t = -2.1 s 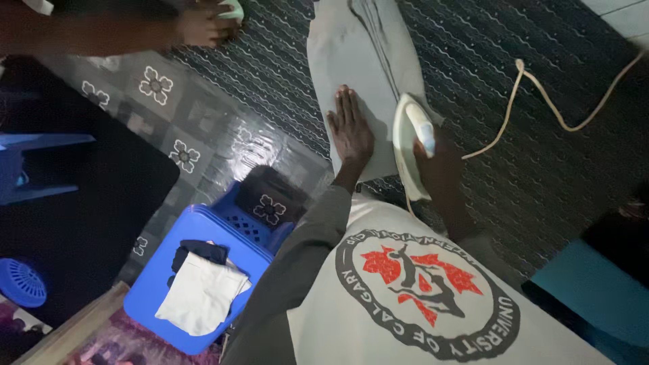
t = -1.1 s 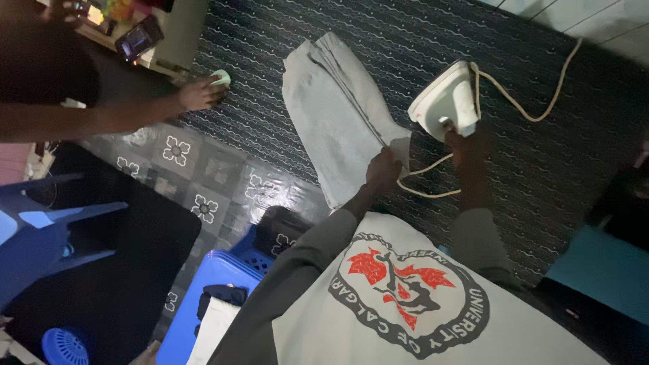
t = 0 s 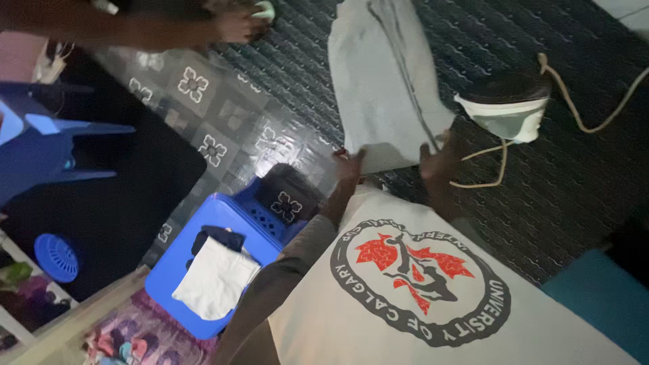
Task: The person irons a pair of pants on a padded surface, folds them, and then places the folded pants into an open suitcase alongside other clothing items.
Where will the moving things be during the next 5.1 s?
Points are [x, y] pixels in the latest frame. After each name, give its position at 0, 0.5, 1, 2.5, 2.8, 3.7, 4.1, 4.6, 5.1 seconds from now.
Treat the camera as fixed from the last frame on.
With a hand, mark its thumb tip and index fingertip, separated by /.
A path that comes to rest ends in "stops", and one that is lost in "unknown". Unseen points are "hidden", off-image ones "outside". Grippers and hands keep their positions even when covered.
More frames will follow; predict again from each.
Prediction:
light grey pants: [385, 86] [380, 83] [372, 68] [377, 34] [377, 38] [382, 42] [384, 48] [365, 43] [365, 43]
white corded clothes iron: [505, 107] [505, 107] [505, 107] [505, 107] [505, 107] [505, 107] [499, 105] [411, 72] [373, 23]
left hand: [361, 152]/[341, 148] [354, 152]/[358, 159] [317, 139]/[324, 114] [352, 27]/outside [342, 35]/[320, 43] [359, 75]/[340, 69] [363, 100]/[352, 103] [353, 84]/[331, 68] [351, 47]/[342, 22]
right hand: [422, 146]/[441, 133] [383, 178]/[379, 140] [378, 137]/[373, 124] [417, 23]/[429, 14] [417, 24]/[420, 32] [462, 146]/[466, 147] [490, 125]/[506, 116] [411, 59]/[433, 35] outside

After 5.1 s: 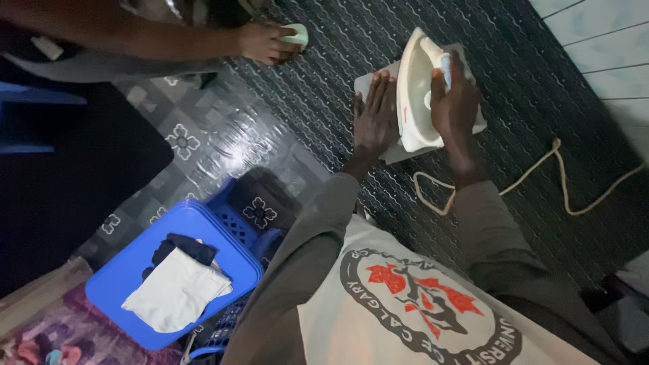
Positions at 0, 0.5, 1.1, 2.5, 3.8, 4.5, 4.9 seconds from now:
light grey pants: [399, 101] [399, 101] [399, 101] [417, 99] [423, 109] [423, 109] [425, 117]
white corded clothes iron: [426, 93] [429, 83] [449, 95] [423, 143] [452, 119] [451, 142] [452, 183]
left hand: [394, 109]/[390, 79] [391, 104]/[391, 75] [414, 102]/[417, 71] [402, 133]/[369, 132] [413, 126]/[410, 97] [412, 126]/[410, 96] [413, 128]/[401, 99]
right hand: [433, 76]/[450, 55] [440, 69]/[454, 46] [460, 81]/[482, 61] [438, 137]/[457, 120] [458, 109]/[476, 91] [458, 134]/[478, 110] [460, 181]/[480, 162]

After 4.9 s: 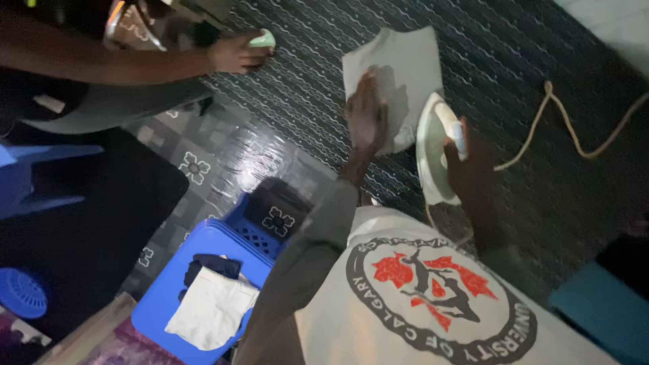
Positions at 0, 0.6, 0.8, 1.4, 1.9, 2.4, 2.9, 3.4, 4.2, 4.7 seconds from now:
light grey pants: [398, 87] [396, 81] [392, 83] [392, 83] [392, 83] [392, 83] [392, 83] [386, 98] [387, 85] [387, 85]
white corded clothes iron: [440, 148] [386, 141] [379, 129] [397, 152] [414, 117] [423, 101] [442, 135] [419, 116] [420, 98] [372, 104]
left hand: [388, 100]/[370, 75] [364, 134]/[352, 131] [362, 135]/[352, 133] [359, 120]/[351, 114] [389, 109]/[388, 85] [391, 106]/[387, 80] [391, 107]/[389, 81] [382, 116]/[372, 88] [381, 114]/[368, 83] [367, 130]/[349, 141]
right hand: [446, 143]/[463, 120] [383, 130]/[397, 106] [377, 125]/[390, 97] [399, 142]/[413, 119] [418, 98]/[435, 78] [425, 85]/[443, 59] [444, 129]/[462, 106] [417, 114]/[425, 91] [422, 90]/[436, 64] [371, 103]/[376, 71]

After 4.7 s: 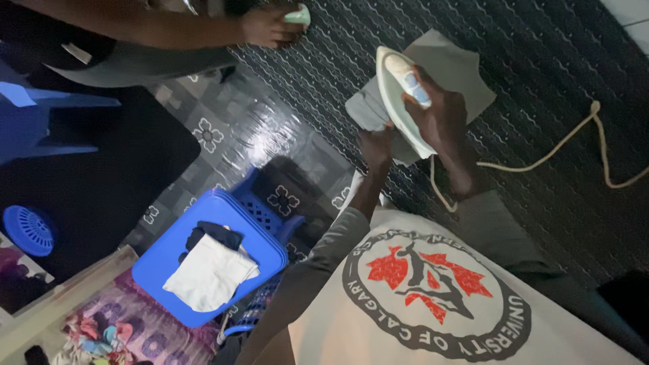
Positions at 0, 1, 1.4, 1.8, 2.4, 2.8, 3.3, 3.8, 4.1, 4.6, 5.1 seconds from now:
light grey pants: [431, 86] [433, 97] [438, 109] [434, 101] [427, 87] [413, 64] stops
white corded clothes iron: [406, 101] [452, 172] [455, 175] [459, 182] [477, 184] [449, 117] [402, 99] [409, 108] [431, 83] [447, 57] [455, 108]
left hand: [392, 124]/[371, 133] [398, 83]/[380, 62] [409, 108]/[398, 77] [418, 102]/[401, 65] [426, 161]/[436, 124] [389, 104]/[379, 102] [383, 115]/[374, 100] [382, 116]/[376, 102] [397, 72]/[385, 47] [404, 75]/[398, 42] [401, 77]/[395, 44]
right hand: [405, 100]/[416, 67] [454, 169]/[477, 145] [457, 172]/[480, 149] [462, 179]/[485, 156] [485, 183]/[512, 164] [451, 102]/[472, 75] [393, 81]/[402, 48] [400, 99]/[408, 66] [428, 68]/[450, 42] [449, 39]/[471, 15] [455, 92]/[475, 68]

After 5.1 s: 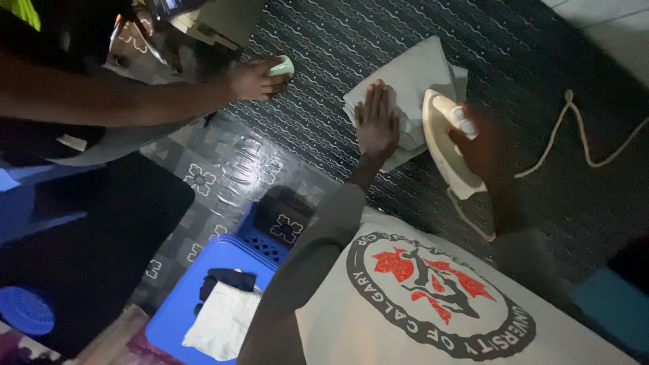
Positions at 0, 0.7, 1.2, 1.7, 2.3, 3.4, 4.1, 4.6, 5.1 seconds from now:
light grey pants: [408, 99] [408, 99] [408, 99] [408, 99] [422, 114] [447, 150] stops
white corded clothes iron: [451, 140] [391, 172] [442, 120] [458, 140] [483, 200] [535, 212] [497, 228] [474, 234] [518, 217]
left hand: [394, 115]/[384, 87] [362, 136]/[366, 137] [412, 126]/[395, 100] [413, 129]/[396, 102] [387, 113]/[361, 94] [457, 159]/[453, 132] [406, 167]/[394, 154] [403, 168]/[396, 161] [440, 165]/[435, 141]
right hand: [449, 126]/[462, 102] [394, 160]/[398, 133] [439, 91]/[456, 72] [456, 117]/[473, 97] [477, 174]/[492, 151] [497, 188]/[524, 171] [464, 205]/[483, 183] [435, 213]/[444, 189] [478, 207]/[496, 184]

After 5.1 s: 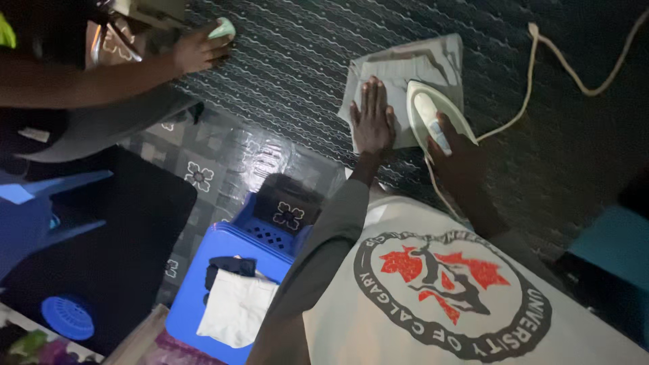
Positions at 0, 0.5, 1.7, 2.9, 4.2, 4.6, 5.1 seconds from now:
light grey pants: [402, 93] [402, 93] [402, 93] [401, 90] [344, 353] outside outside
white corded clothes iron: [436, 124] [525, 167] outside [612, 186] hidden hidden hidden
left hand: [390, 107]/[381, 82] [439, 156]/[433, 152] [500, 172]/[497, 166] [386, 126]/[382, 117] outside outside outside
right hand: [430, 142]/[444, 113] [505, 165]/[522, 164] [571, 165]/[573, 168] [405, 137]/[396, 107] outside/[319, 360] outside outside

